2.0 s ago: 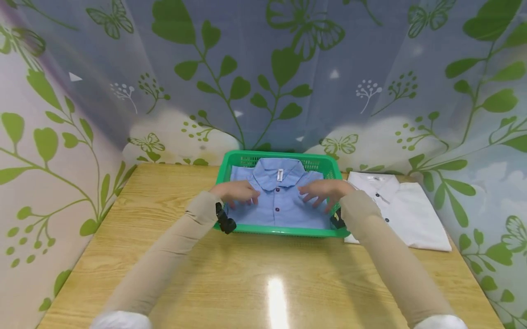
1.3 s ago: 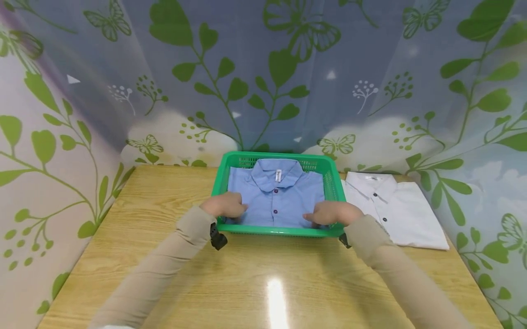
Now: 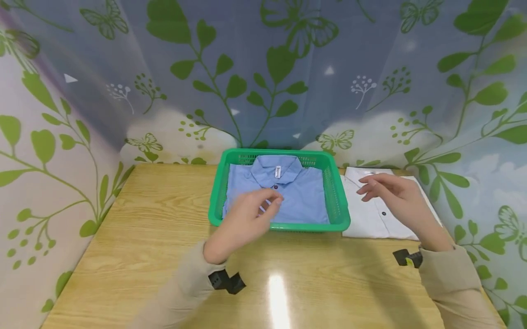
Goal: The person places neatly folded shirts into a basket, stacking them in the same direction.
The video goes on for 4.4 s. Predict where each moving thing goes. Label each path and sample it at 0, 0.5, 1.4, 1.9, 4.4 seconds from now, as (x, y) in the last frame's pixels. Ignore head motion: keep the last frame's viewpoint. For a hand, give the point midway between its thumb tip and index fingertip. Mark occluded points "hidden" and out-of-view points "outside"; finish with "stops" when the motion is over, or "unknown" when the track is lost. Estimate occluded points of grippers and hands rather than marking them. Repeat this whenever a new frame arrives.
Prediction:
folded white collared shirt: (386, 206) (386, 206) (386, 206) (385, 206) (406, 282)
left hand: (283, 201) (334, 254) (354, 247) (350, 240) (346, 259)
right hand: (359, 182) (412, 199) (430, 218) (431, 229) (443, 259)

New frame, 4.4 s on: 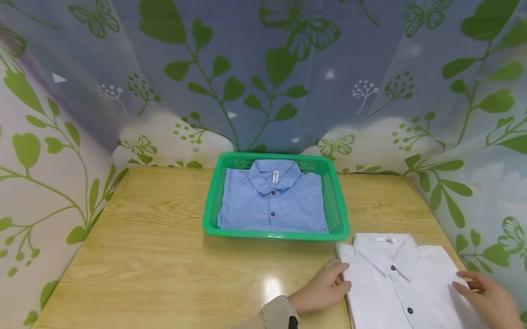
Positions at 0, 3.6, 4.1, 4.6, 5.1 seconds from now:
folded white collared shirt: (408, 296) (438, 319) (417, 309) (361, 281) (309, 224)
left hand: (346, 268) (385, 318) (354, 301) (294, 262) (251, 206)

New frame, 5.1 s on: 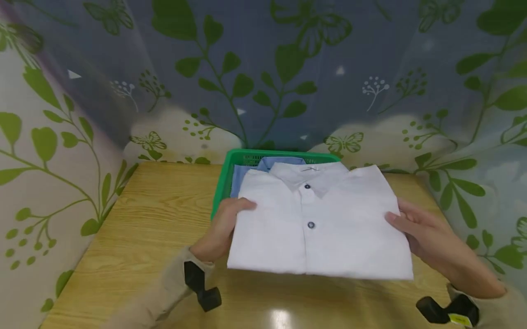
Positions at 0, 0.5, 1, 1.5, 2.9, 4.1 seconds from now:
folded white collared shirt: (317, 221) (288, 187) (285, 193) stops
left hand: (259, 202) (244, 177) (240, 185) (240, 188) (269, 173) unknown
right hand: (372, 205) (334, 175) (325, 182) (329, 186) (294, 175) unknown

